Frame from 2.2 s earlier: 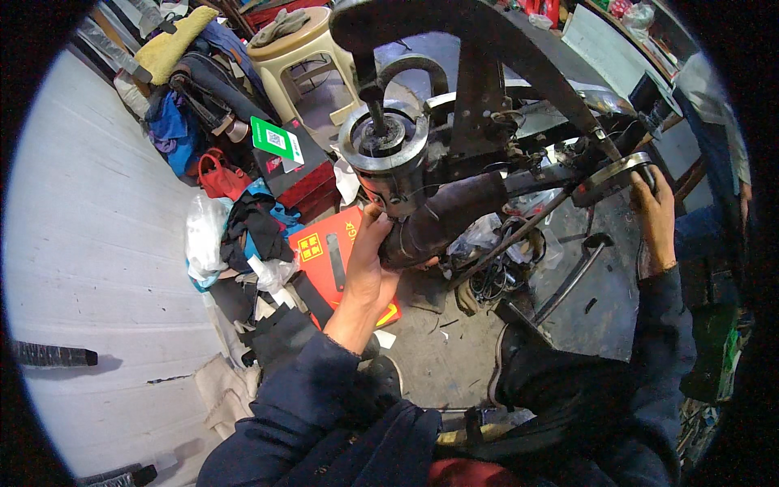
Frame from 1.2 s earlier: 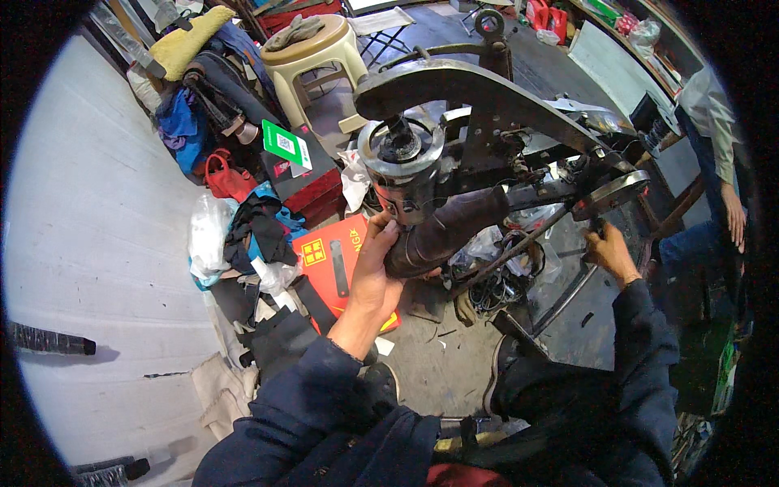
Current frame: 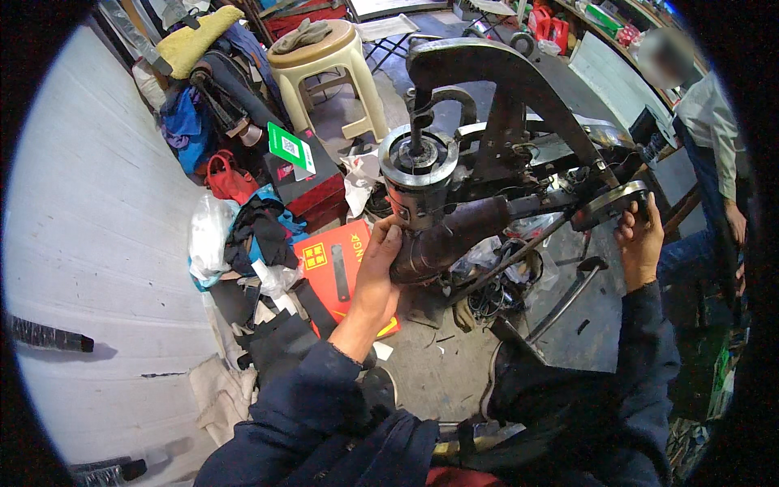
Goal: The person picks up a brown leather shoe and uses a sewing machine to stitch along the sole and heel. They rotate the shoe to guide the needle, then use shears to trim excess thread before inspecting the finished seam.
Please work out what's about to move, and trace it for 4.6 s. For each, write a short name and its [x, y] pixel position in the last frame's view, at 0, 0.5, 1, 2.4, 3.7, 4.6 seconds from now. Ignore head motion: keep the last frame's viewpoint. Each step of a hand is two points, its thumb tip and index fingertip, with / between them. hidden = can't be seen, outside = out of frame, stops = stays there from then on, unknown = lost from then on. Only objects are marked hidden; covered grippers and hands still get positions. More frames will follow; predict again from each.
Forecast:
brown leather shoe: [446, 240] [457, 236] [449, 234] [446, 233] [426, 255] [435, 246]
large metal shears: hidden hidden hidden hidden [502, 310] [441, 336]
left hand: [394, 226]/[405, 217] [430, 243]/[414, 227] [420, 244]/[414, 225] [427, 248]/[415, 215] [391, 271]/[409, 241] [403, 264]/[411, 230]
right hand: [649, 194]/[634, 205] [531, 174]/[535, 166] [480, 203]/[485, 186] [475, 222]/[499, 201] [488, 304]/[493, 311] [472, 324]/[424, 376]

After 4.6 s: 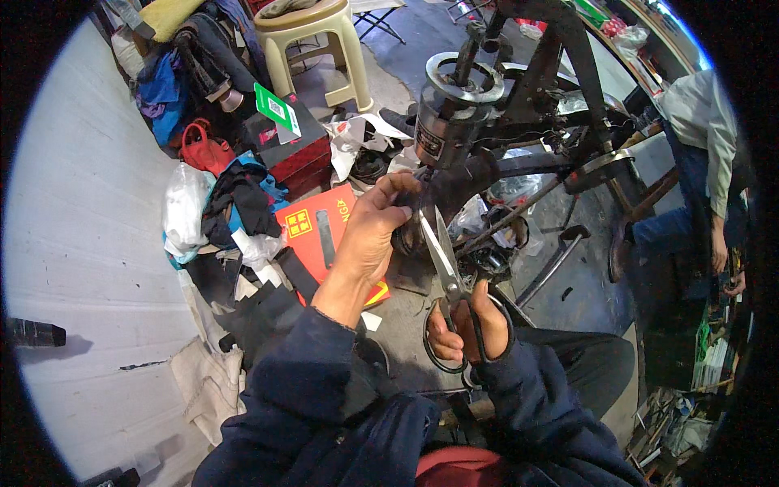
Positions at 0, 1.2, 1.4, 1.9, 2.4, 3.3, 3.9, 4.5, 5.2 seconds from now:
brown leather shoe: [443, 197] [449, 195] [450, 192] [452, 190] [453, 190] [441, 198] [432, 200] [400, 234] [382, 223]
large metal shears: [455, 290] [454, 287] [445, 295] [439, 279] [433, 283] [464, 300] [474, 265] [472, 269] [470, 275]
left hand: [410, 216]/[418, 182] [413, 200]/[415, 184] [410, 193]/[411, 188] [401, 192]/[405, 189] [410, 189]/[409, 188] [385, 178]/[387, 177] [423, 227]/[395, 181] [377, 262]/[352, 224] [336, 242]/[337, 209]
right hand: [487, 275]/[439, 335] [483, 282]/[425, 320] [471, 292]/[418, 330] [471, 264]/[418, 315] [468, 266]/[410, 316] [446, 304]/[451, 316] [468, 266]/[481, 260] [465, 238]/[466, 218] [461, 285]/[474, 282]

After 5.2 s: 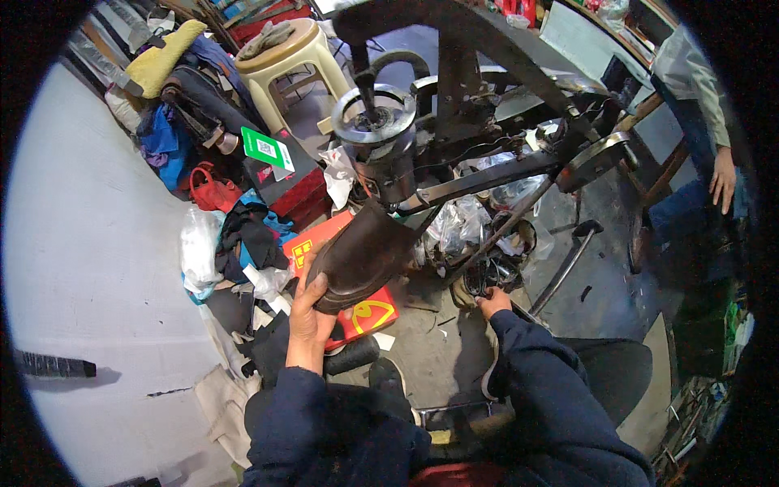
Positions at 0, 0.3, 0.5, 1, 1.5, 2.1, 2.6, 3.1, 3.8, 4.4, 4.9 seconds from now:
brown leather shoe: [368, 252] [367, 253] [365, 252] [364, 246] [363, 243] [360, 241] [350, 242] [360, 260] [471, 349] [519, 350] [563, 328]
large metal shears: [483, 285] [481, 281] [494, 275] [499, 298] [475, 246] [450, 239] [494, 318] [489, 282] hidden hidden hidden
left hand: [322, 276]/[325, 242] [320, 274]/[324, 241] [318, 274]/[323, 241] [319, 271]/[324, 233] [323, 271]/[326, 230] [320, 265]/[324, 227] [308, 262]/[312, 236] [317, 268]/[323, 252] [413, 311]/[438, 307] [492, 307]/[509, 312] [492, 330]/[489, 316]
right hand: [475, 297]/[489, 292] [474, 288]/[488, 290] [483, 286]/[495, 292] [491, 330]/[494, 307] [471, 251]/[482, 271] [434, 253]/[461, 261] [481, 334]/[499, 334] [479, 287]/[491, 280] [509, 318]/[490, 322] [551, 325]/[537, 330] [569, 313]/[570, 302]

